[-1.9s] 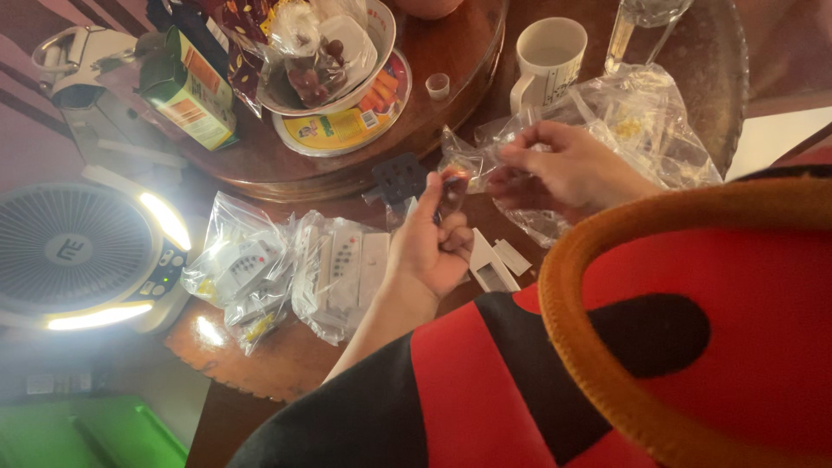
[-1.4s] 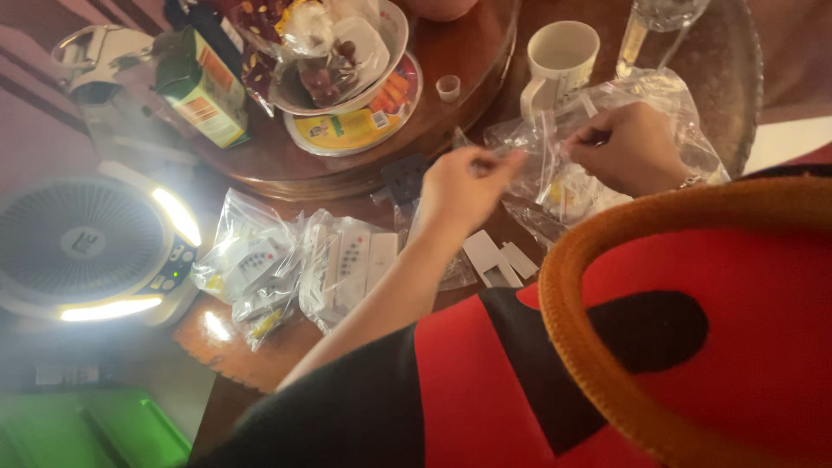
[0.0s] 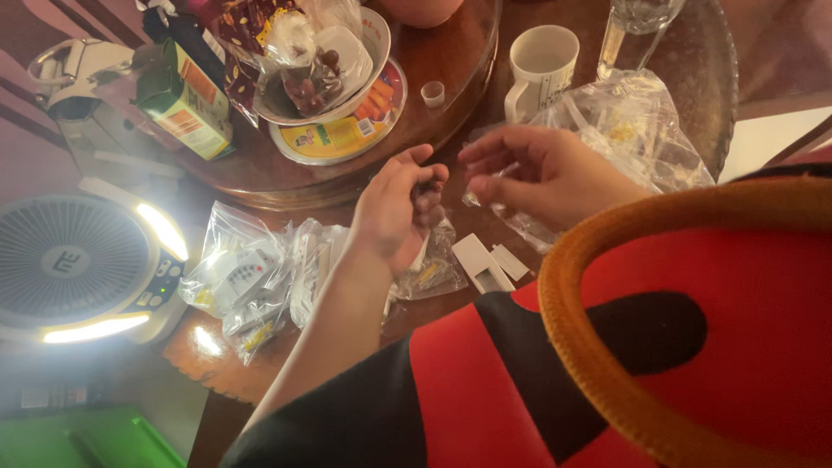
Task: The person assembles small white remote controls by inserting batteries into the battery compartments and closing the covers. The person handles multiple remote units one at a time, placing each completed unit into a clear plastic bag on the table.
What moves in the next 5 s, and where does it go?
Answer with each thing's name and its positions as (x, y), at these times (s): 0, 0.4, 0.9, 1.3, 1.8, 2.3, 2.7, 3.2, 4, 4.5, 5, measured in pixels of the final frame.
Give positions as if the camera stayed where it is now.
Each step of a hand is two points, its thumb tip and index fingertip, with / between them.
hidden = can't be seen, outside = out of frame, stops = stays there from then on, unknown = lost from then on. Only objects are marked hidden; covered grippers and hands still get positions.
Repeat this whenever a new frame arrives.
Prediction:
white remote control: (481, 266) (481, 266) (481, 266) (500, 269) (475, 228) (475, 204) (473, 190) (469, 190) (466, 195) (478, 187) (469, 191)
blue and orange battery: (422, 192) (447, 197) (499, 163) (504, 161) (500, 156) (480, 160) (478, 149) (474, 148) (461, 157) (471, 150) (455, 159)
left hand: (425, 164)/(428, 148) (432, 182)/(452, 176) (473, 232)/(477, 231) (487, 284)/(498, 249) (468, 192)/(503, 214) (423, 160)/(487, 189) (420, 142)/(490, 180) (420, 138)/(488, 173) (415, 144)/(470, 140) (432, 132)/(478, 139) (431, 146)/(463, 145)
right hand: (465, 188)/(453, 156) (468, 213)/(464, 194) (521, 144)/(516, 137) (523, 141)/(498, 133) (510, 151)/(507, 127) (493, 128)/(500, 118) (486, 112)/(506, 107) (476, 107)/(496, 102) (467, 143)/(466, 126) (479, 149)/(482, 132) (483, 149)/(468, 135)

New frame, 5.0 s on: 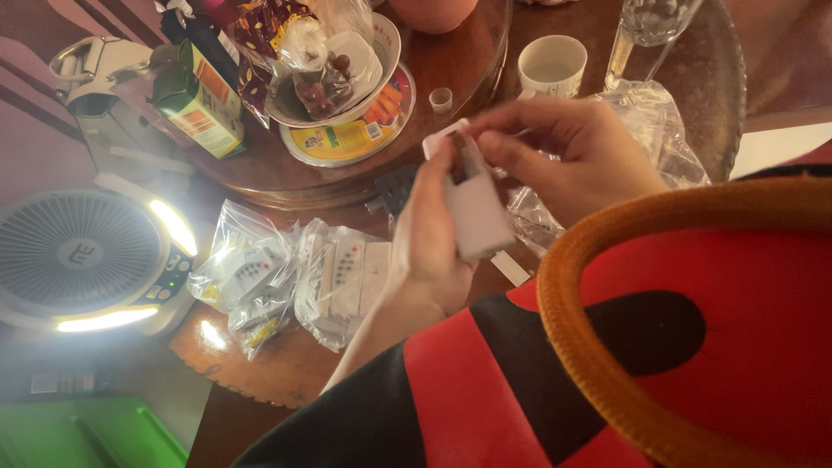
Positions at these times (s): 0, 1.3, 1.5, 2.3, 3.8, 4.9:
white remote control: (471, 191) (450, 174) (470, 182) (467, 210) (473, 200) (469, 192)
blue and orange battery: (458, 161) (421, 147) (436, 150) (432, 160) (442, 149) (432, 152)
blue and orange battery: hidden hidden (503, 108) (467, 152) (459, 153) (440, 143)
left hand: (434, 148)/(466, 147) (419, 151)/(439, 146) (444, 149)/(444, 143) (448, 153)/(427, 153) (441, 150)/(436, 138) (442, 143)/(438, 129)
right hand: (485, 150)/(471, 137) (515, 163)/(497, 138) (505, 115)/(499, 72) (469, 171)/(450, 136) (487, 186)/(473, 174) (468, 162)/(457, 142)

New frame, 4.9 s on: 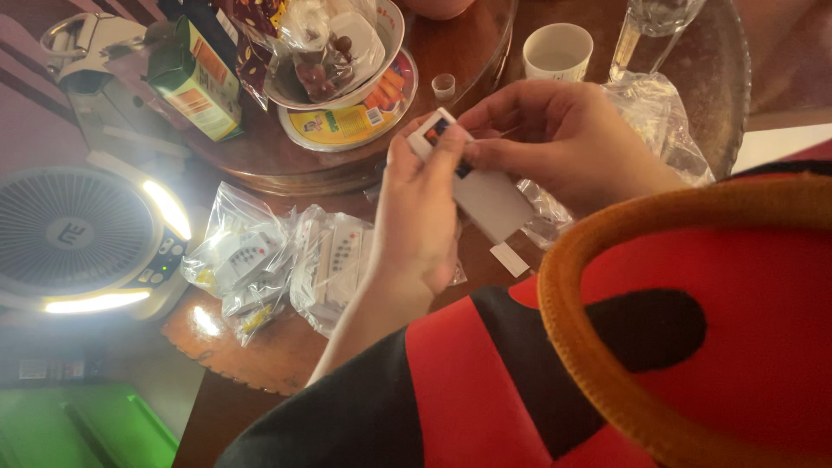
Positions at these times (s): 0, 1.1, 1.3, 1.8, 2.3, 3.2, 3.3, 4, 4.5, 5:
white remote control: (476, 183) (430, 235) (448, 220) (458, 199) (445, 195) (537, 148) (579, 90) (572, 79) (476, 222) (496, 221)
white battery cover: (508, 259) (492, 169) (482, 149) (480, 127) (457, 151) hidden hidden hidden hidden hidden
blue and orange battery: (439, 142) (428, 210) (453, 192) (463, 173) hidden hidden hidden hidden hidden hidden
blue and orange battery: (449, 133) (440, 210) (465, 196) (476, 175) hidden hidden hidden hidden hidden hidden
small clear zip bag: hidden (510, 173) (510, 173) (510, 173) (510, 173) (499, 169) (522, 148) (537, 155) (478, 208) (478, 208)
left hand: (450, 132)/(446, 119) (417, 182)/(449, 182) (430, 168)/(475, 177) (431, 143)/(486, 148) (426, 139)/(472, 144) (476, 172)/(480, 162) (499, 148)/(500, 125) (542, 123)/(539, 87) (469, 155)/(478, 116) (467, 211)/(435, 129)
right hand: (477, 152)/(466, 131) (513, 168)/(483, 169) (490, 126)/(480, 116) (480, 102)/(475, 98) (452, 146)/(458, 136) (550, 142)/(538, 114) (587, 86)/(584, 73) (555, 93)/(612, 43) (503, 193)/(489, 164) (493, 187)/(480, 179)

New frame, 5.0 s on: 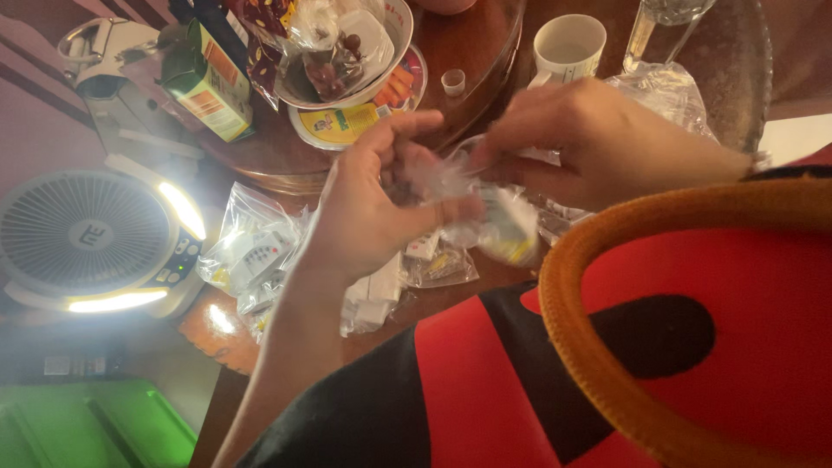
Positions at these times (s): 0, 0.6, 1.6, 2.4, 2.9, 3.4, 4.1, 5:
white remote control: (503, 221) (351, 207) (263, 211) stops
small clear zip bag: (484, 208) (356, 181) (259, 225) stops
small clear zip bag: (439, 260) (439, 260) (438, 240) (496, 239) (497, 248) (496, 230) (502, 221) (497, 180)
white remote control: (424, 246) (424, 246) (427, 223) (482, 253) (481, 257) (506, 253) (497, 225) (476, 172)
left hand: (473, 211)/(441, 129) (307, 151)/(315, 140) (440, 285)/(442, 276) (470, 213)/(462, 192) (488, 210)/(461, 185) (483, 198)/(487, 212) (494, 199)/(491, 205) (465, 207)/(469, 196)
right hand: (499, 187)/(486, 179) (505, 106)/(487, 80) (549, 242)/(553, 234) (506, 207)/(499, 191) (505, 225)/(498, 218) (491, 227)/(506, 228) (516, 191)/(502, 192) (525, 163)/(538, 163)

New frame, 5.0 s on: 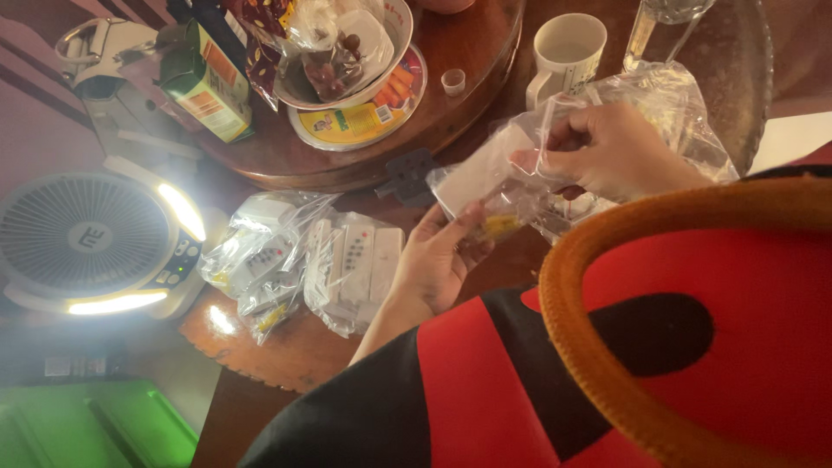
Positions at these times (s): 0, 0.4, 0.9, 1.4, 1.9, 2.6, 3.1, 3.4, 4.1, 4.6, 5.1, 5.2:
small clear zip bag: (501, 179) (500, 186) (432, 158) (474, 160) (494, 176) (492, 172) (451, 207) (442, 251) stops
white remote control: (481, 172) (487, 182) (512, 250) (519, 248) stops
small clear zip bag: hidden hidden hidden hidden hidden hidden hidden (573, 183) (555, 146) (518, 138) (504, 178) (490, 179)
white remote control: hidden hidden hidden hidden hidden hidden hidden hidden (545, 148) (507, 149) (481, 181) (475, 183)
left hand: (468, 206)/(473, 195) (452, 208)/(465, 201) (397, 208)/(418, 201) (409, 196)/(416, 188) (456, 206)/(442, 169) (472, 216)/(415, 161) (472, 236)/(424, 181) (463, 256)/(425, 169) (483, 237)/(475, 210) (519, 190)/(497, 163) (458, 197)/(464, 184) (441, 196)/(444, 186)
right hand: (529, 162)/(541, 161) (522, 184)/(528, 163) (518, 261)/(511, 219) (543, 112)/(533, 119) (508, 202)/(502, 199) (500, 171)/(517, 188) (506, 178)/(491, 165) (605, 163)/(584, 140) (573, 151)/(571, 140) (551, 108)/(537, 114) (549, 132)/(536, 132) (543, 134)/(528, 138)

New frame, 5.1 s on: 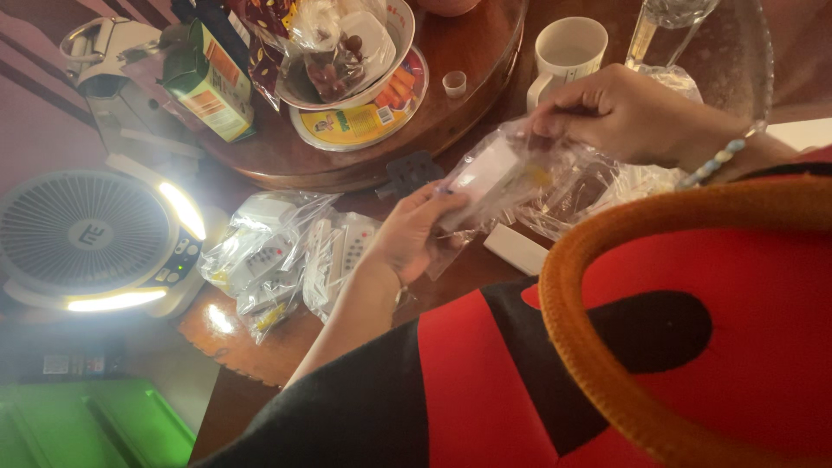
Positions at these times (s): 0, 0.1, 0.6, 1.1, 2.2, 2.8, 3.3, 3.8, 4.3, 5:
small clear zip bag: (504, 179) (491, 180) (483, 221) (483, 217) (498, 208) (494, 242) (494, 246) (492, 244) (471, 234) (491, 203)
white remote control: (481, 182) (475, 184) (479, 234) (482, 235) (505, 225) (475, 254) (467, 250) (461, 246) (454, 242) (472, 208)
left hand: (459, 198)/(465, 185) (441, 196)/(444, 187) (462, 175)/(466, 191) (458, 185)/(459, 176) (468, 210)/(470, 225) (483, 204)/(487, 219) (497, 216)/(499, 232) (494, 209)/(493, 233) (448, 196)/(440, 207) (433, 224)/(443, 216)
right hand: (550, 133)/(537, 134) (544, 136)/(528, 140) (486, 196)/(472, 193) (467, 216)/(477, 212) (523, 148)/(533, 144) (496, 236)/(496, 238) (478, 251)/(475, 254) (472, 250)/(464, 255) (478, 240)/(458, 231) (519, 163)/(504, 185)

